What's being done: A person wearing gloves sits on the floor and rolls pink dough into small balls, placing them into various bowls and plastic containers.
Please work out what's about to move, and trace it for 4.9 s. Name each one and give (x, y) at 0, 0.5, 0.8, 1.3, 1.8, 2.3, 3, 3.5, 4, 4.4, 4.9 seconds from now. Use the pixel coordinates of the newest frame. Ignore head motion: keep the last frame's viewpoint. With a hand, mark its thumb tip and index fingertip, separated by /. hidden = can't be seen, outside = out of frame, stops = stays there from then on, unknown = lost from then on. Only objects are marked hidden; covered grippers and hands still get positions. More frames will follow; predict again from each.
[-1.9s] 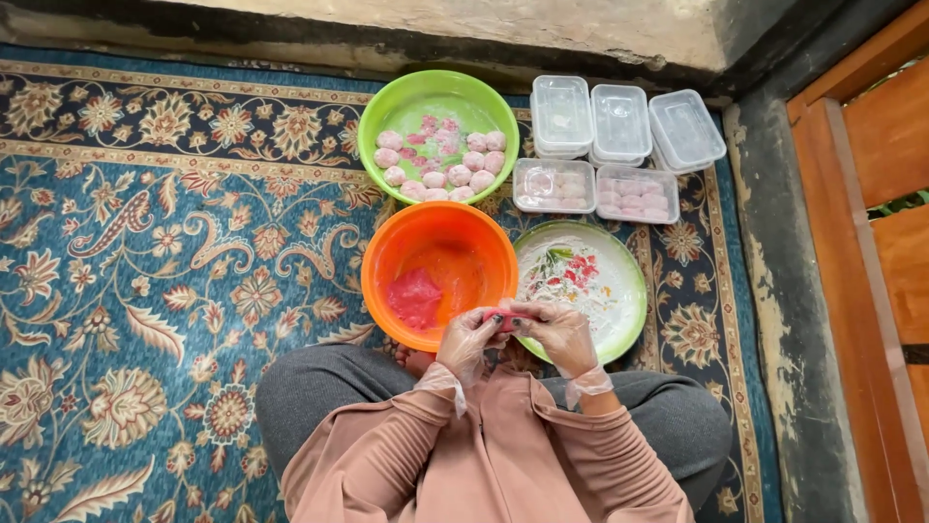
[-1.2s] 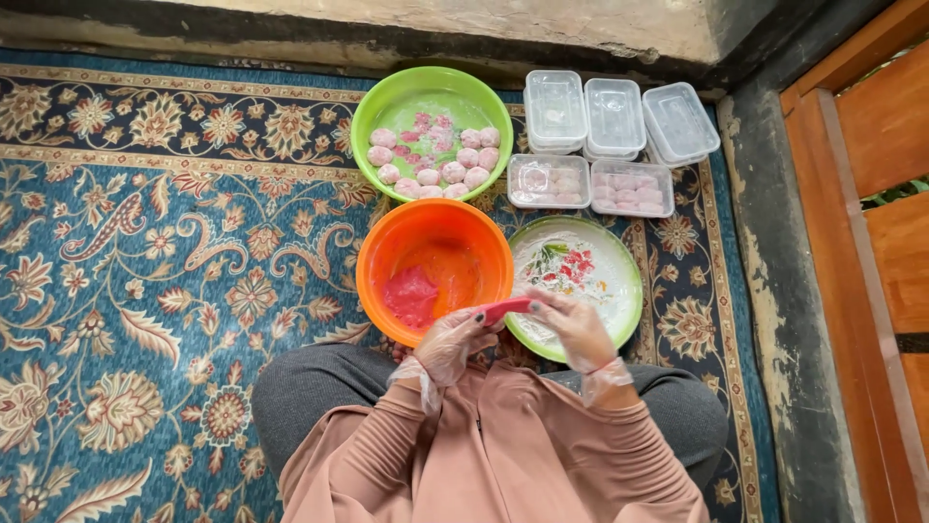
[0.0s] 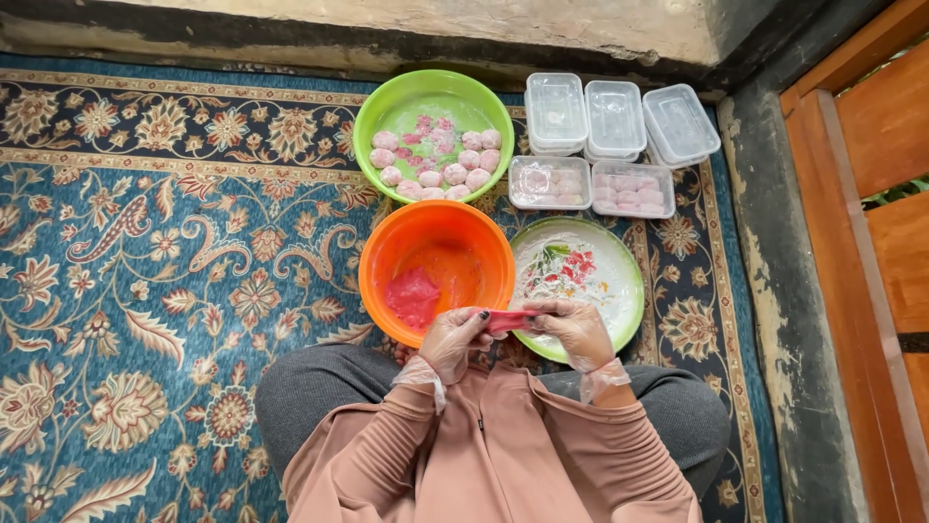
pink dough piece (ball): (508, 320) (512, 313) (504, 304) (503, 316) (509, 324) (496, 317) (498, 327) (487, 331) (486, 324) (476, 336) (478, 349)
left hand: (490, 313)/(493, 317) (483, 312)/(490, 318) (493, 296)/(520, 296) (507, 315)/(509, 314) (483, 321)/(486, 321) (455, 295)/(499, 295) (444, 287)/(499, 290) (454, 293)/(499, 290) (455, 284)/(508, 275) (474, 296)/(501, 283) (448, 290)/(503, 288)
right hand: (531, 321)/(528, 304) (539, 314)/(537, 299) (516, 342)/(510, 288) (496, 333)/(495, 296) (539, 324)/(535, 308) (487, 331)/(492, 302) (508, 325)/(500, 302) (505, 338)/(483, 302) (498, 330)/(496, 299) (491, 360)/(478, 325) (461, 382)/(461, 335)

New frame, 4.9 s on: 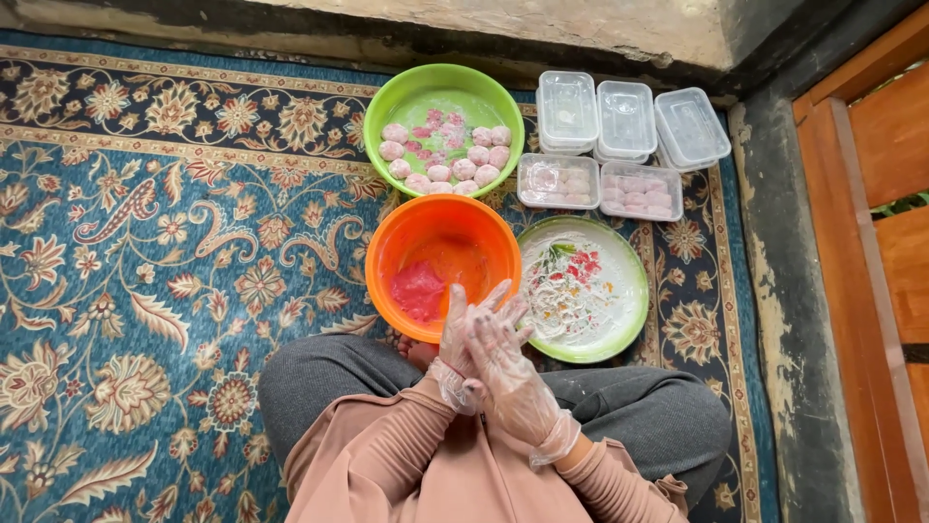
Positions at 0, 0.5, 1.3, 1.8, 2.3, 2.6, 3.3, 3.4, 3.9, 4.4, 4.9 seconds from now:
pink dough piece (ball): (483, 346) (490, 330) (496, 308) (492, 342) (480, 332) (499, 341) (489, 347) (495, 345) (476, 330) (488, 321) (480, 339)
left hand: (454, 286)/(509, 286) (449, 285)/(510, 280) (446, 271)/(501, 258) (467, 303)/(510, 286) (452, 275)/(498, 267) (476, 314)/(484, 280) (466, 282)/(515, 276) (469, 286)/(516, 277) (445, 272)/(493, 263) (465, 282)/(518, 277) (453, 278)/(501, 274)
right hand: (466, 378)/(468, 332) (483, 352)/(486, 307) (489, 337)/(496, 289) (464, 344)/(470, 292) (462, 384)/(468, 330) (473, 336)/(477, 287) (461, 356)/(463, 303) (469, 338)/(474, 288) (471, 381)/(478, 329) (475, 337)/(482, 289) (461, 389)/(468, 333)

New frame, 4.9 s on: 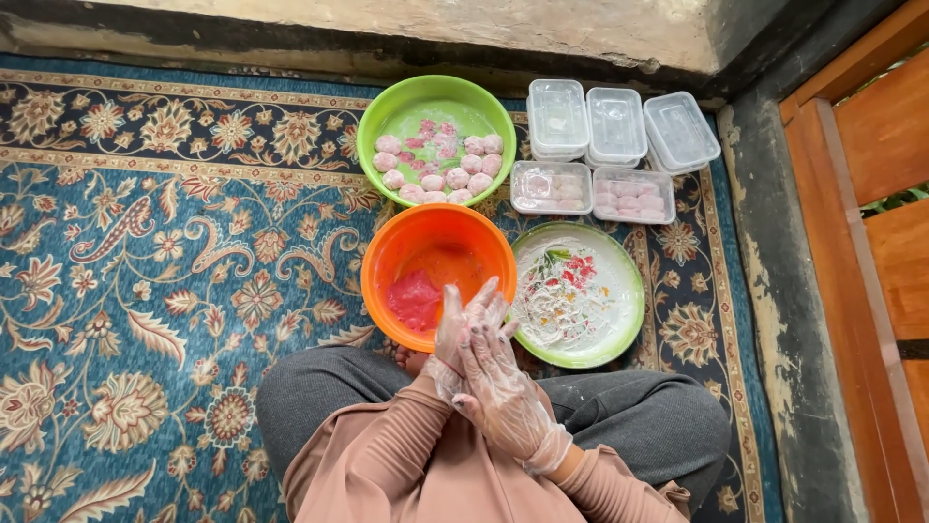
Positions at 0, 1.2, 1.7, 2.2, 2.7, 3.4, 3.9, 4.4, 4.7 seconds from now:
pink dough piece (ball): (476, 346) (485, 356) (557, 305) (544, 306) (544, 307) (528, 299) (551, 320) (559, 314) (550, 315)
left hand: (448, 285)/(496, 280) (454, 304)/(493, 295) (418, 295)/(441, 271) (430, 314)/(421, 287) (433, 325)/(418, 286) (394, 315)/(412, 287) (434, 304)/(425, 276) (399, 295)/(425, 274) (401, 295)/(427, 274)
right hand: (457, 396)/(463, 340) (458, 357)/(459, 313) (540, 308)/(546, 293) (563, 315)/(564, 305) (549, 321)/(551, 317) (523, 309)/(518, 294) (557, 306)/(563, 290) (550, 314)/(551, 310) (546, 312)/(542, 313)

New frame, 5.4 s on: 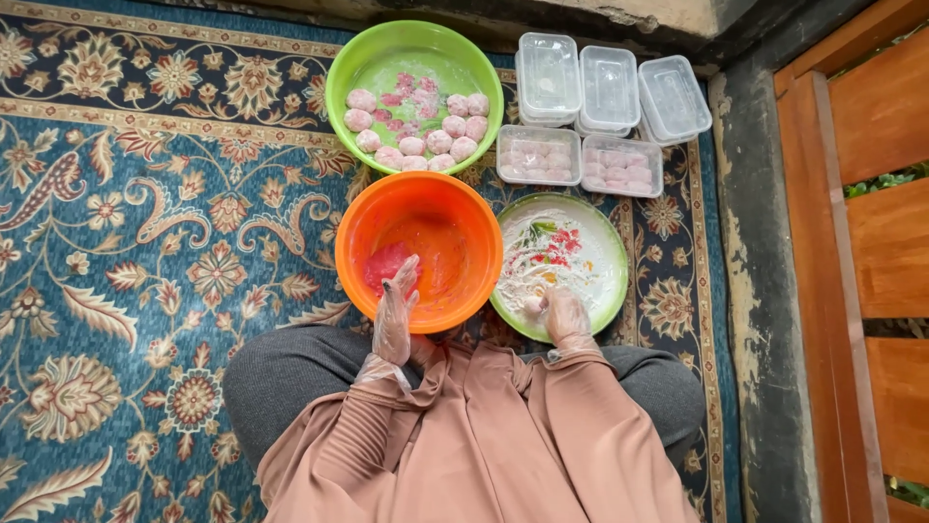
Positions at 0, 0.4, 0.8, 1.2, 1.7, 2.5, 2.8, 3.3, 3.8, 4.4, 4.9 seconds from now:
pink dough piece (ball): (534, 305) (533, 304) (530, 288) (526, 283) (528, 215) (389, 128) stops
left hand: (380, 279)/(411, 258) (377, 280)/(411, 258) (377, 280)/(411, 260) (409, 274)/(426, 251) (409, 235)/(419, 226) (378, 209)/(387, 201) (377, 208)/(387, 201) (385, 207)/(391, 202) (385, 239)/(394, 231) (381, 231)/(385, 223) (386, 240)/(383, 227)
right hand: (543, 303)/(543, 305) (524, 308)/(526, 298) (536, 297)/(539, 275) (518, 285)/(523, 286) (537, 222)/(526, 209) (391, 131)/(382, 122) (393, 138)/(388, 130) (492, 180)/(493, 177) (523, 274)/(528, 271) (411, 299)/(383, 242) (410, 264)/(410, 263)

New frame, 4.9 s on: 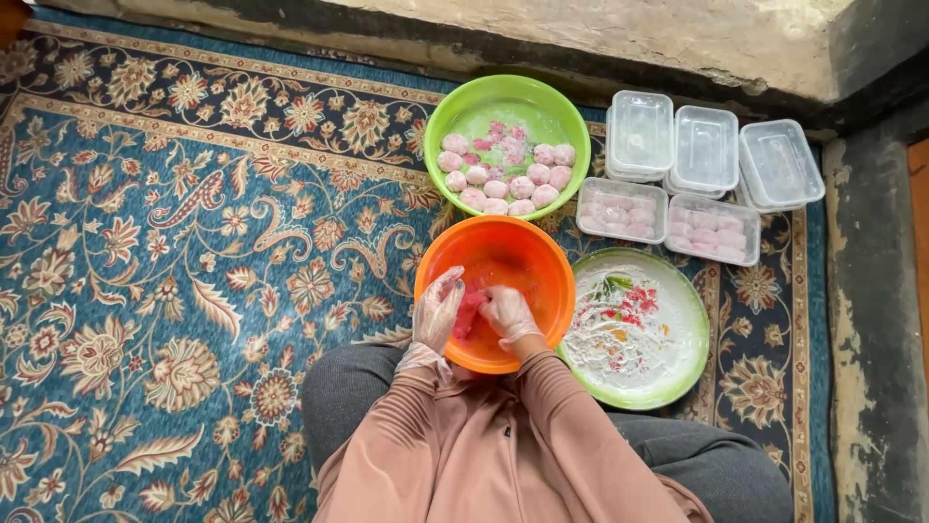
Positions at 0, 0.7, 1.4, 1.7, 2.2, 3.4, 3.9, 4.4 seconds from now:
pink dough piece: (476, 298) (475, 303) (482, 305) (486, 303) (493, 305) (497, 303) (493, 308) (514, 308)
left hand: (462, 282)/(461, 268) (468, 288)/(464, 272) (471, 335)/(470, 285) (473, 322)/(474, 283) (480, 328)/(477, 283) (482, 317)/(485, 278) stops
right hand: (479, 303)/(479, 301) (476, 303)/(475, 298) (479, 310)/(474, 302) (484, 308)/(478, 303) (496, 308)/(495, 298) (486, 315)/(485, 303) (495, 310)/(496, 308) (511, 302)/(516, 296)

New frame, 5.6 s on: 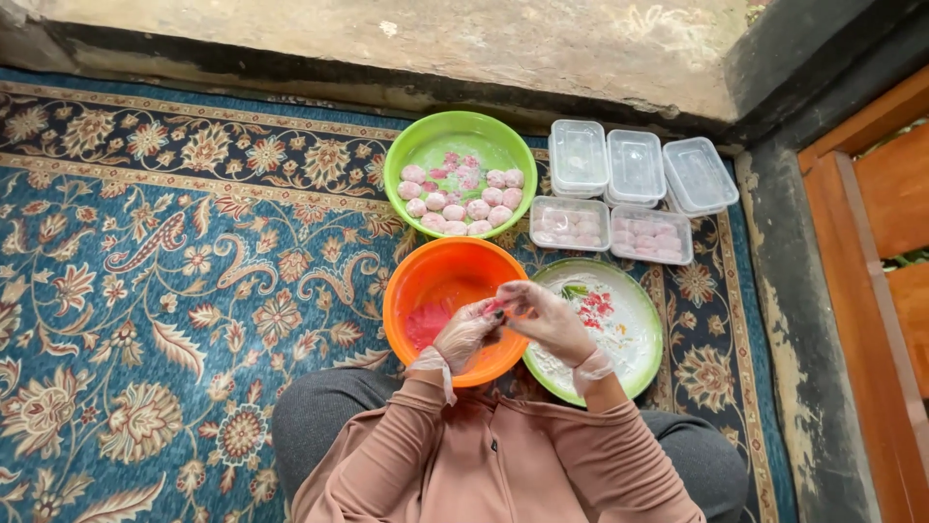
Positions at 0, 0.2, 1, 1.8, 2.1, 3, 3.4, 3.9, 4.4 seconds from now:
pink dough piece: (495, 308) (507, 312) (537, 346) (551, 336) (539, 336) (549, 355) (553, 350) (538, 340) (543, 342)
left hand: (506, 309)/(510, 302) (512, 308)/(512, 322) (536, 344)/(535, 344) (534, 330)/(551, 330) (536, 328)/(544, 321) (541, 346)/(549, 344) (522, 342)/(533, 339) (534, 323)/(553, 321) (541, 341)/(546, 325)
right hand: (503, 323)/(504, 286) (516, 327)/(516, 290) (543, 347)/(543, 332) (572, 338)/(569, 322) (545, 361)/(538, 324) (556, 355)/(556, 339) (585, 353)/(586, 337) (554, 371)/(546, 328) (533, 360)/(546, 322)

